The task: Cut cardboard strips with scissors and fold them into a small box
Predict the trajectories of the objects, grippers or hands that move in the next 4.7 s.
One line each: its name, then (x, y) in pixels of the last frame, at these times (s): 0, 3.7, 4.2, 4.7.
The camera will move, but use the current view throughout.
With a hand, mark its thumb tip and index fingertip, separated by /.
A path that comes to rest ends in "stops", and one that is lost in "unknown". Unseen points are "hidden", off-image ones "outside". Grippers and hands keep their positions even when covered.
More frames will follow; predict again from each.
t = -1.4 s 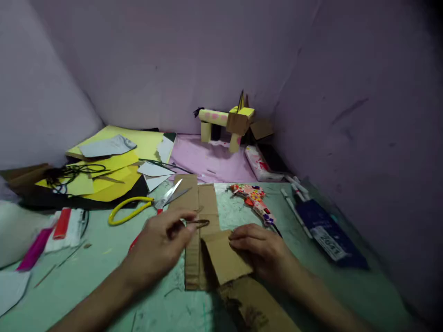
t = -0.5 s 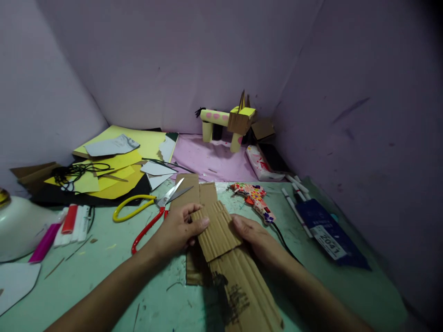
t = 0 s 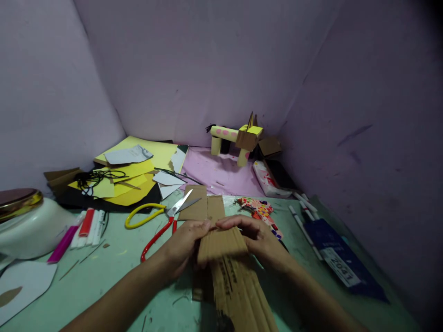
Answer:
long printed cardboard strip: (234, 277) (235, 261) (241, 264) (245, 263)
right hand: (230, 241)/(224, 227) (235, 235)/(247, 249) (236, 235)/(246, 248) (238, 232)/(243, 243)

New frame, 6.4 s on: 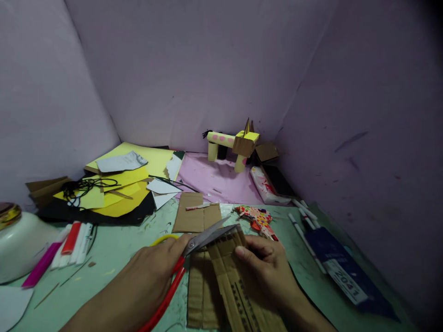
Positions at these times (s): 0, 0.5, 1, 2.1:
red and yellow handled scissors: (187, 248) (187, 250) (186, 246) (157, 210)
long printed cardboard strip: (239, 281) (238, 282) (243, 283) (213, 279)
left hand: (182, 262)/(202, 249) (181, 261)/(199, 251) (189, 255)/(197, 240) (179, 221)/(169, 214)
right hand: (235, 248)/(233, 257) (234, 249)/(232, 258) (234, 247)/(233, 253) (234, 313)/(220, 260)

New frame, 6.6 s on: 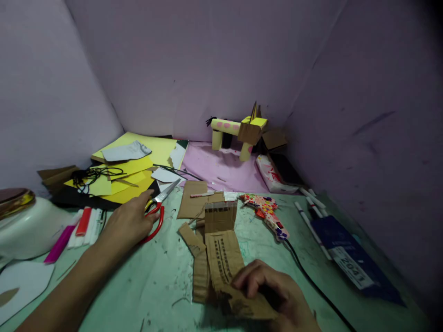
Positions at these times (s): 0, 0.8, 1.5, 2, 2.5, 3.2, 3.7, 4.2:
long printed cardboard strip: (227, 263) (225, 247) (222, 244) (224, 243) (214, 256) (222, 291) (220, 287) (221, 296)
left hand: (156, 207)/(152, 193) (212, 269)/(208, 277) (210, 253)/(205, 269) (208, 247)/(207, 257) (197, 225)/(192, 208) unknown
right hand: (245, 309)/(250, 305) (243, 274)/(238, 278) (234, 256)/(241, 274) (237, 254)/(243, 273) (241, 281)/(233, 279) (242, 295)/(232, 291) (236, 285)/(232, 296) (239, 293)/(224, 295)

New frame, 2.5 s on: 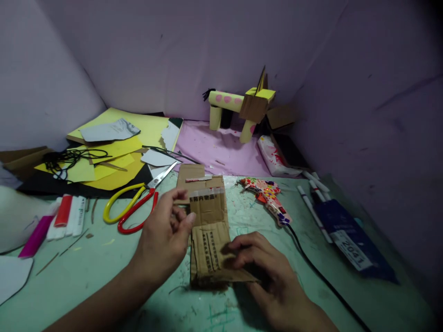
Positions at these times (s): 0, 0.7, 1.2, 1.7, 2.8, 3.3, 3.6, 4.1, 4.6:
long printed cardboard strip: (212, 244) (220, 279) (218, 276) (220, 284) (212, 275) (207, 270) (184, 308) (220, 208) (206, 231)
right hand: (241, 270)/(233, 269) (241, 282)/(231, 279) (236, 274)/(231, 284) (239, 282)/(223, 283) (213, 236)/(204, 223) (216, 228)/(206, 223) (207, 281)/(204, 273) (232, 211)/(222, 203) (208, 251)/(199, 247)

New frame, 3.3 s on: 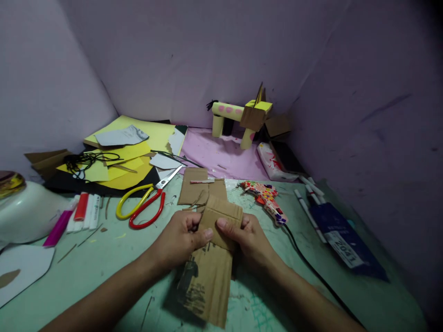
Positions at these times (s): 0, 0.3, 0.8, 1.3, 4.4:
long printed cardboard strip: (211, 258) (192, 287) (223, 205) (211, 225) (224, 201)
left hand: (220, 234)/(214, 237) (205, 265)/(190, 261) (221, 233)/(221, 214) (204, 233)/(210, 227) unknown
right hand: (220, 222)/(211, 219) (212, 264)/(209, 260) (233, 208)/(225, 202) (213, 241)/(204, 239) (233, 221)/(235, 231)

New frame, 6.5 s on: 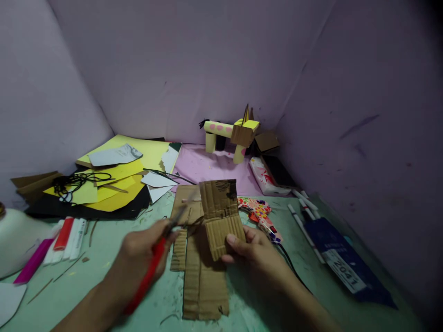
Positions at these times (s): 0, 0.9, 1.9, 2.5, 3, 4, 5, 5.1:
long printed cardboard strip: (222, 219) (207, 235) (207, 265) (205, 283) (213, 298) (208, 268) (201, 252) (202, 252)
right hand: (222, 237)/(219, 236) (214, 255)/(201, 245) (209, 261)/(204, 247) (222, 243)/(201, 254) (210, 255)/(200, 279) (209, 252)/(199, 260) (218, 254)/(203, 261) (219, 261)/(205, 263)

